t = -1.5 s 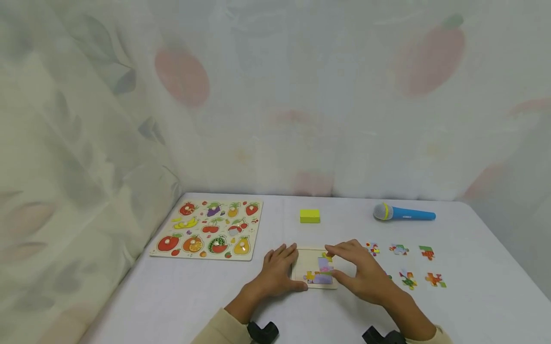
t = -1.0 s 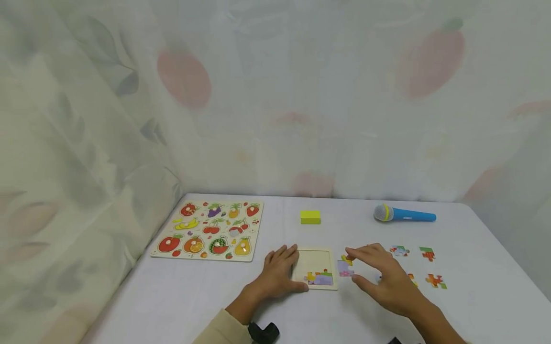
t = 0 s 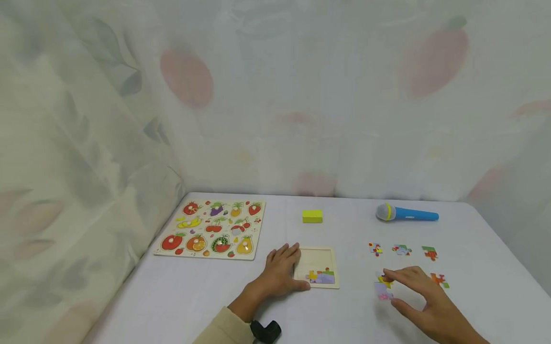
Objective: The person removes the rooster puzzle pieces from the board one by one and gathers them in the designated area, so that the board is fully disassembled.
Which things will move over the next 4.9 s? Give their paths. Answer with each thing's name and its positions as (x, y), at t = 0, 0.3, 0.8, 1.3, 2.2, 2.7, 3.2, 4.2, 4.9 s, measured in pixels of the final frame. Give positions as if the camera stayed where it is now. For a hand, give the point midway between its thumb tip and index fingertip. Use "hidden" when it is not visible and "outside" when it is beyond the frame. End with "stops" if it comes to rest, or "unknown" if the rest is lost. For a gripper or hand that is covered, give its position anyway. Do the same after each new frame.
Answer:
purple and pink jigsaw piece with yellow tab: (383, 289) (394, 296) (399, 306) stops
right hand: (384, 290) (393, 296) (397, 303) (394, 308) (392, 289) (371, 271) (338, 258) (310, 266) (311, 275)

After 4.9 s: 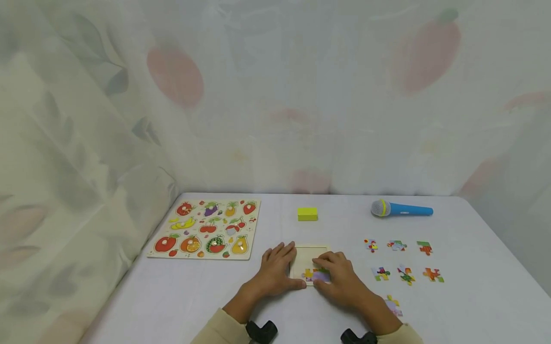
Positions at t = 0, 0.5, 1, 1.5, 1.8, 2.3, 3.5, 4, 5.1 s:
yellow and purple jigsaw piece: (309, 275) (309, 275) (309, 275) (308, 275) (307, 276) (307, 276) (332, 269) (356, 270) (411, 286)
right hand: (307, 274) (313, 274) (308, 278) (307, 278) (306, 280) (303, 282) (329, 272) (353, 272) (409, 290)

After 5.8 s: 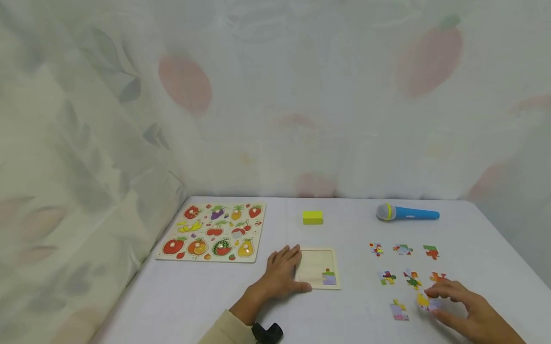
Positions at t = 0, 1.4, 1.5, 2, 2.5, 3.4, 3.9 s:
right hand: (423, 306) (416, 293) (413, 290) (398, 282) (372, 274) (334, 265) (326, 268)

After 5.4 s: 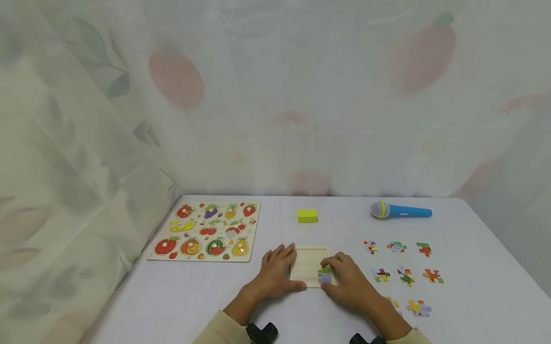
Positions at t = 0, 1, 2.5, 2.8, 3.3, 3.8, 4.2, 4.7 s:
green and purple jigsaw piece: (325, 275) (325, 275) (382, 276) (403, 280) (434, 291) (445, 301) stops
right hand: (316, 277) (318, 273) (379, 279) (400, 283) (430, 293) (441, 300) (441, 306) (442, 308)

